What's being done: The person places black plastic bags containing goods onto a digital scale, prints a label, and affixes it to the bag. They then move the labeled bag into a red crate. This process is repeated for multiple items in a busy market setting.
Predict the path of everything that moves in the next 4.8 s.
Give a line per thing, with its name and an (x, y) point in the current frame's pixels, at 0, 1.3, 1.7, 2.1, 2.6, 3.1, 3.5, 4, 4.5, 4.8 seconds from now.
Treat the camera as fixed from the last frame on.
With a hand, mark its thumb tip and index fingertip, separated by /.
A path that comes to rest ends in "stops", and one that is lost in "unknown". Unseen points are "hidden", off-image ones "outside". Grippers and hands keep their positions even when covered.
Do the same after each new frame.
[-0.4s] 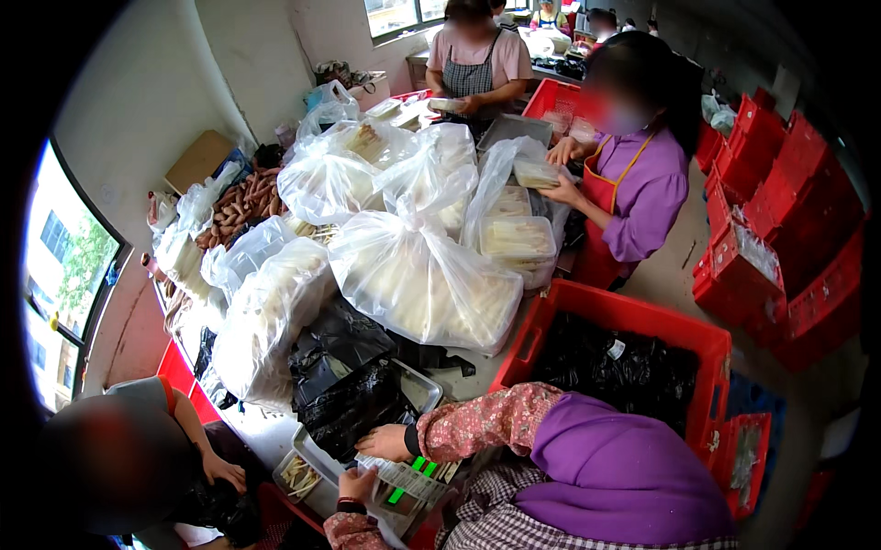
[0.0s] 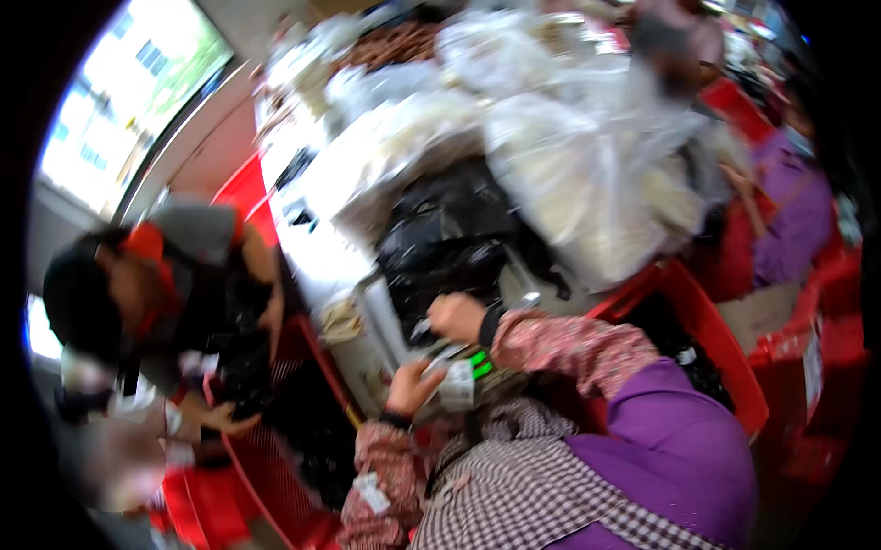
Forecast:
strip of white barcode labels: (457, 384) (449, 372) (456, 379) (460, 379) (463, 375) (467, 377) (438, 371) (463, 353) (475, 356) (483, 385)
black plastic bag: (443, 286) (443, 280) (431, 250) hidden hidden hidden hidden hidden hidden hidden
black plastic bag: hidden hidden (450, 315) (443, 295) (438, 280) (443, 206) (433, 226) stops
left hand: (442, 373)/(433, 370) (436, 343)/(432, 340) (445, 353)/(442, 353) (448, 352)/(446, 351) (450, 347)/(447, 347) (455, 354)/(452, 354) (413, 360)/(417, 363) (435, 309)/(427, 318) (447, 329)/(436, 336) (474, 374)/(465, 372)
right hand: (439, 329)/(439, 325) (441, 296)/(445, 300) (450, 261)/(451, 264) (454, 288)/(459, 286) (446, 304)/(441, 298) (434, 226)/(431, 224) (429, 294)/(424, 293) (447, 315)/(437, 301) (454, 327)/(440, 314) (456, 324)/(448, 311)

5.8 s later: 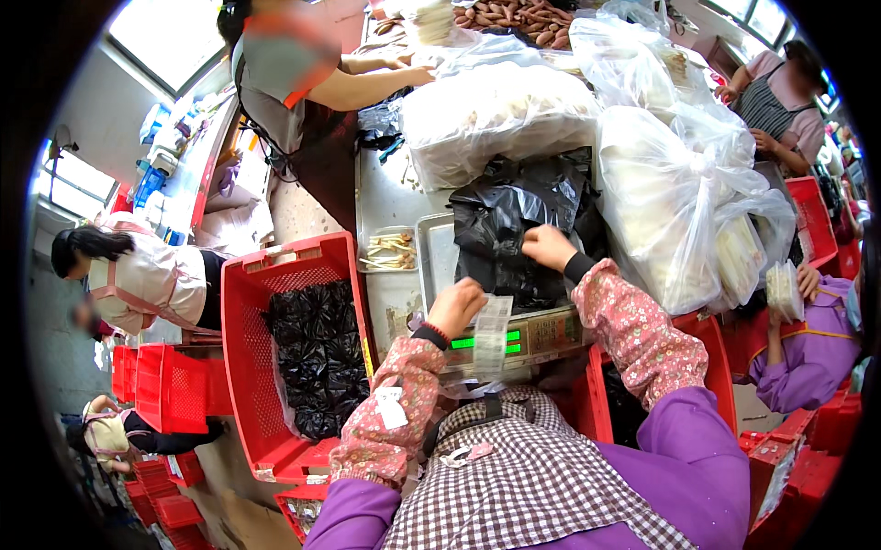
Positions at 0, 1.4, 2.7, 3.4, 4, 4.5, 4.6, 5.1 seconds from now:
strip of white barcode labels: (491, 334) (497, 359) (494, 315) (509, 327) (499, 319) (500, 331) (501, 335) (491, 319)
black plastic bag: hidden hidden hidden (508, 255) (507, 260) (510, 255) (509, 220) (510, 226)
left hand: (485, 300)/(479, 299) (494, 340)/(488, 333) (482, 268)/(474, 274) (498, 296)/(485, 292) (490, 284)/(488, 282) (495, 304)/(492, 303) (495, 304)/(491, 304) (479, 277)/(473, 281)
right hand: (525, 246)/(525, 246) (505, 286)/(505, 276) (528, 266)/(527, 244) (520, 293)/(502, 273) (520, 252)/(519, 250) (522, 247)/(520, 245) (535, 214)/(535, 214) (516, 283)/(504, 263)

